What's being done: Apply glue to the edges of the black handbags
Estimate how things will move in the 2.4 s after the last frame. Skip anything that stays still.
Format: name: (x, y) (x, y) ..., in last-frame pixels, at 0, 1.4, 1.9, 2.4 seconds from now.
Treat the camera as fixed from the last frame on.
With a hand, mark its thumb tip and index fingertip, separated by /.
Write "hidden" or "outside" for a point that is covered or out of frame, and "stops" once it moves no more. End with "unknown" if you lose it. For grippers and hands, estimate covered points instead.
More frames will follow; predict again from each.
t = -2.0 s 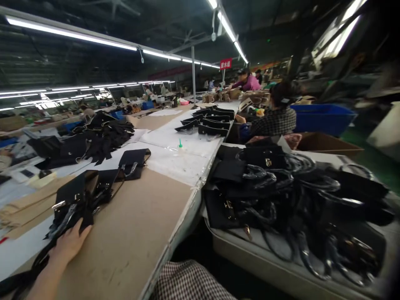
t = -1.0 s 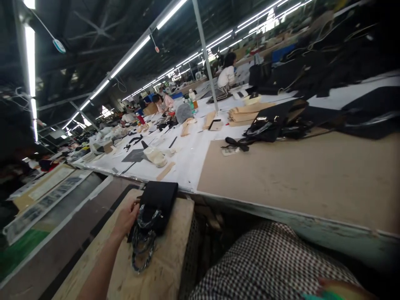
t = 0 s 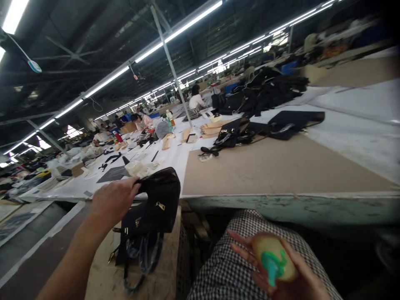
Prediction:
black handbag with gold clasp: (151, 208) (239, 234) (257, 243) (285, 257)
amber glue bottle with green nozzle: (273, 258) outside outside outside
left hand: (137, 185)/(137, 181) (258, 247)/(260, 240) unknown
right hand: (277, 241)/(254, 239) outside unknown

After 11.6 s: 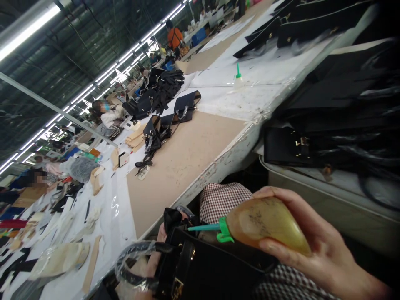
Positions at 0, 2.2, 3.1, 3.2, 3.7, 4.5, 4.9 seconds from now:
black handbag with gold clasp: hidden (210, 255) (210, 255) (210, 255) (210, 257) (212, 263) (212, 266)
amber glue bottle with green nozzle: (262, 223) (280, 202) (258, 207) (259, 209) (268, 220) (279, 213) (271, 221)
right hand: (259, 235)/(261, 197) (276, 204)/(274, 187) (251, 214)/(249, 195) (252, 216)/(249, 197) (261, 229)/(257, 211) (274, 222)/(273, 196) (264, 231)/(263, 204)

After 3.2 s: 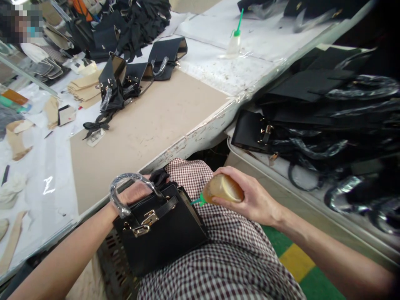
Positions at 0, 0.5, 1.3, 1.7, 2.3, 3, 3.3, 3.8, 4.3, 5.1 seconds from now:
black handbag with gold clasp: (161, 230) (161, 231) (162, 237) (161, 240) (159, 240) (161, 231) (164, 233) (162, 230) (163, 231) (163, 238)
amber glue bottle with green nozzle: (221, 190) (225, 200) (239, 196) (232, 206) (229, 215) (247, 191) (223, 184) (217, 185) (217, 188) (220, 199)
left hand: (162, 190)/(169, 182) (160, 192)/(166, 183) (160, 196)/(166, 186) (159, 202)/(165, 189) (160, 199)/(166, 187) (149, 230)/(165, 215) (149, 241)/(169, 227) (147, 243)/(168, 228) (149, 245)/(170, 230) (151, 264)/(173, 248)
right hand: (212, 197)/(214, 177) (216, 208)/(217, 190) (232, 204)/(238, 178) (222, 215)/(228, 187) (222, 222)/(219, 204) (242, 191)/(245, 177) (215, 188)/(219, 173) (212, 187)/(212, 174) (211, 190)/(213, 178) (215, 195)/(217, 190)

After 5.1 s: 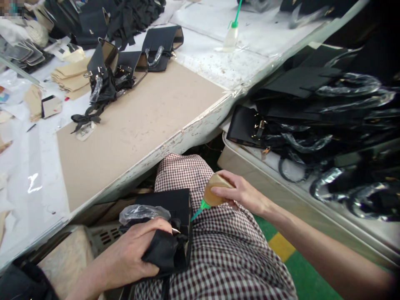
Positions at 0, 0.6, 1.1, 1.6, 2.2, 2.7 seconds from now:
amber glue bottle with green nozzle: (217, 191) (229, 207) (232, 210) (230, 210) (225, 196) (224, 195)
left hand: (149, 257)/(172, 240) (152, 257)/(171, 239) (152, 254)/(171, 237) (152, 249)/(170, 233) (150, 250)/(171, 231) (151, 246)/(172, 230)
right hand: (212, 188)/(213, 183) (225, 204)/(223, 199) (227, 206)/(224, 199) (227, 206)/(224, 202) (220, 194)/(220, 186) (218, 196)/(219, 185)

